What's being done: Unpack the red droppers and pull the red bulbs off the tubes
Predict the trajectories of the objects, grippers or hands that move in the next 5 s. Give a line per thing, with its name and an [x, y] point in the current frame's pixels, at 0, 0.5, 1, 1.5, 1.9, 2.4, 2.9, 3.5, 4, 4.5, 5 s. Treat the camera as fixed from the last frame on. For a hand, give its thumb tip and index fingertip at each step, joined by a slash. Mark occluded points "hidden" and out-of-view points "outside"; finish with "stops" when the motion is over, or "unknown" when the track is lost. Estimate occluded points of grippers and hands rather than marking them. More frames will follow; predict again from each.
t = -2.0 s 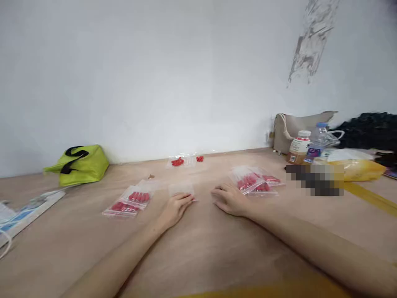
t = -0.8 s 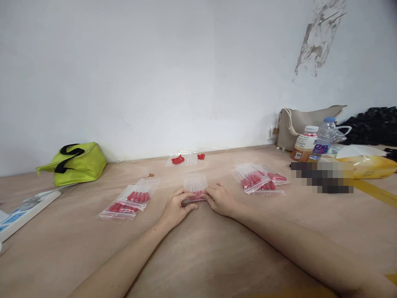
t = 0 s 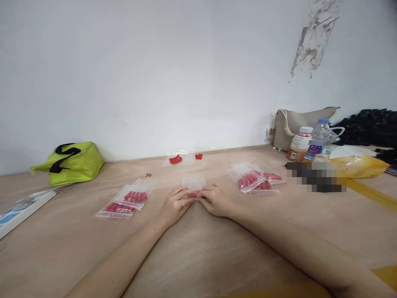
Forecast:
clear zip bag: [194, 187] [196, 193] [196, 196] [195, 200] [195, 200] [194, 199] [195, 198] [195, 198] [190, 199] stops
bunch of red droppers: hidden hidden hidden hidden hidden [199, 196] [206, 191] [214, 188] [225, 178] [221, 182] [222, 184]
left hand: [193, 202]/[198, 201] [198, 206]/[200, 209] [186, 199]/[190, 188] [188, 202]/[192, 192] [191, 205]/[193, 192] [191, 204]/[193, 193] [190, 204]/[192, 192] [190, 206]/[193, 192] [187, 200]/[188, 191] [190, 205]/[191, 195] [188, 206]/[192, 196]
right hand: [200, 199]/[199, 201] [204, 189]/[203, 191] [210, 188]/[214, 190] [206, 198]/[202, 195] [205, 201]/[204, 191] [206, 196]/[203, 194] [207, 194]/[206, 192] [217, 189]/[215, 188] [229, 181]/[223, 178] [227, 189]/[221, 186] [225, 190]/[224, 186]

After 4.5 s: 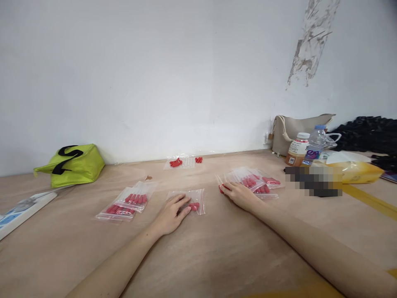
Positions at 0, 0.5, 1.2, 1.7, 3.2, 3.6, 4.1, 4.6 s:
clear zip bag: [191, 201] [192, 203] [191, 201] [189, 205] [182, 205] [171, 192] [151, 192] [153, 193]
bunch of red droppers: hidden hidden [198, 202] [213, 195] [212, 187] stops
left hand: [190, 207]/[191, 198] [188, 209]/[192, 198] [189, 204]/[191, 193] [181, 211]/[187, 198] [174, 197]/[175, 189] [163, 190]/[161, 190] [135, 190]/[129, 191] [134, 193]/[129, 197]
right hand: [227, 192]/[221, 189] [225, 193]/[224, 189] [194, 212]/[195, 207] [214, 197]/[211, 192] [205, 215]/[206, 214] [207, 212]/[206, 213] [207, 212]/[206, 212] [208, 207]/[208, 207]

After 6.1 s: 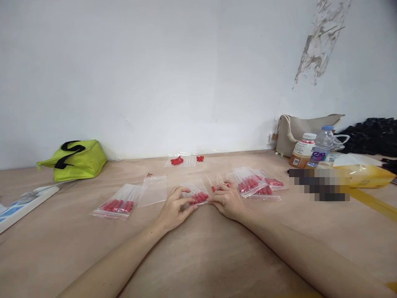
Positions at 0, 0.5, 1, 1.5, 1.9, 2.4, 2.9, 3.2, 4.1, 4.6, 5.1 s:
clear zip bag: [195, 193] [194, 192] [194, 193] [191, 192] [193, 196] [195, 202] [197, 205] [196, 205] [195, 204] [192, 205] [192, 205]
bunch of red droppers: hidden hidden hidden hidden hidden hidden hidden [203, 203] [209, 197] [234, 164] [217, 184]
left hand: [194, 206]/[197, 201] [200, 205]/[199, 207] [201, 205]/[203, 205] [198, 201]/[199, 207] [190, 196]/[192, 197] [192, 209]/[194, 198] [194, 214]/[196, 201] [194, 213]/[195, 204] [192, 212]/[192, 203] [186, 204]/[186, 199] [187, 204]/[189, 202]
right hand: [210, 199]/[208, 202] [208, 202]/[206, 204] [205, 202]/[202, 205] [201, 205]/[200, 208] [208, 208]/[206, 212] [211, 200]/[206, 196] [208, 207]/[204, 200] [207, 209]/[207, 202] [211, 201]/[213, 194] [237, 164]/[238, 161] [219, 187]/[213, 188]

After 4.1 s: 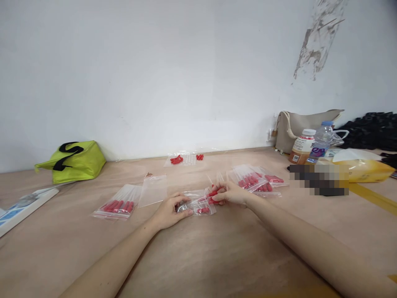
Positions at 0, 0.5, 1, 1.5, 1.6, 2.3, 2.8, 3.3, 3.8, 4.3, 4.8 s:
bunch of red droppers: [210, 196] [234, 162] [217, 183] [213, 184] stops
bunch of red droppers: hidden [197, 208] [197, 208] [197, 208] [197, 208] [197, 208] [197, 208] [199, 212] [202, 210] [214, 203] [239, 189]
left hand: [193, 211]/[192, 202] [186, 203]/[186, 199] [188, 203]/[190, 201] [188, 203]/[191, 199] [190, 198]/[192, 194] [189, 204]/[194, 195] [189, 215]/[195, 198] [189, 216]/[195, 199] [189, 218]/[196, 202] [188, 219]/[195, 202] [188, 218]/[194, 208]
right hand: [211, 200]/[214, 193] [237, 162]/[237, 160] [219, 186]/[213, 187] [218, 190]/[212, 182] [218, 191]/[214, 179] [209, 199]/[208, 198] [203, 214]/[201, 200] [202, 219]/[203, 206] [206, 217]/[209, 207] [217, 209]/[221, 201] [241, 184]/[239, 183]

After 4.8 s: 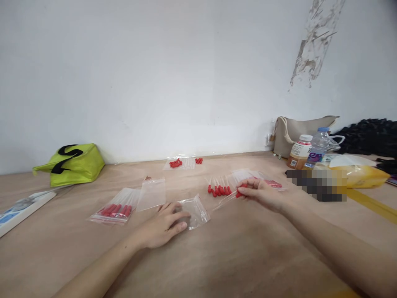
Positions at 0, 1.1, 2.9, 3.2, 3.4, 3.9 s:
clear zip bag: [192, 214] [195, 213] [150, 194] stops
clear zip bag: [122, 206] [122, 206] hidden hidden [116, 206] [178, 211]
bunch of red droppers: [238, 194] [227, 189] [232, 187] stops
left hand: [186, 223]/[193, 213] [194, 222]/[200, 204] unknown
right hand: [239, 189]/[238, 188] [218, 189]/[221, 194] [220, 208]/[223, 212] [219, 207]/[223, 211] [219, 208]/[223, 212] [216, 211]/[218, 208]

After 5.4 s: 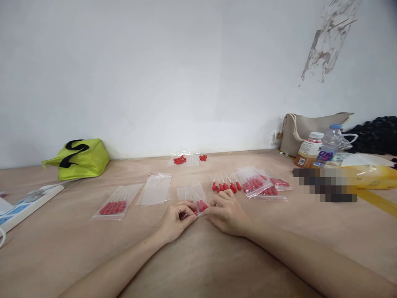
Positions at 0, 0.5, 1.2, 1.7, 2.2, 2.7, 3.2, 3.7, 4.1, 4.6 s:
clear zip bag: [193, 201] [193, 202] [192, 202] [200, 208] [199, 215] stops
bunch of red droppers: hidden hidden hidden hidden [203, 210] [205, 209] [214, 200] [217, 202] [237, 176] [203, 179]
left hand: [196, 216]/[195, 219] [198, 218]/[195, 222] [197, 212]/[198, 219] [192, 211]/[197, 200] [192, 220]/[197, 208] [194, 218]/[199, 206] [192, 218]/[197, 204] [191, 218]/[197, 206] [191, 218]/[198, 208] [192, 218]/[198, 209]
right hand: [208, 215]/[205, 214] [208, 215]/[204, 219] [204, 216]/[202, 221] [215, 214]/[216, 219] [215, 210]/[208, 209] [209, 213]/[207, 207] [214, 201]/[215, 200] [215, 205]/[217, 197] [237, 170]/[235, 167] [202, 187]/[198, 187]

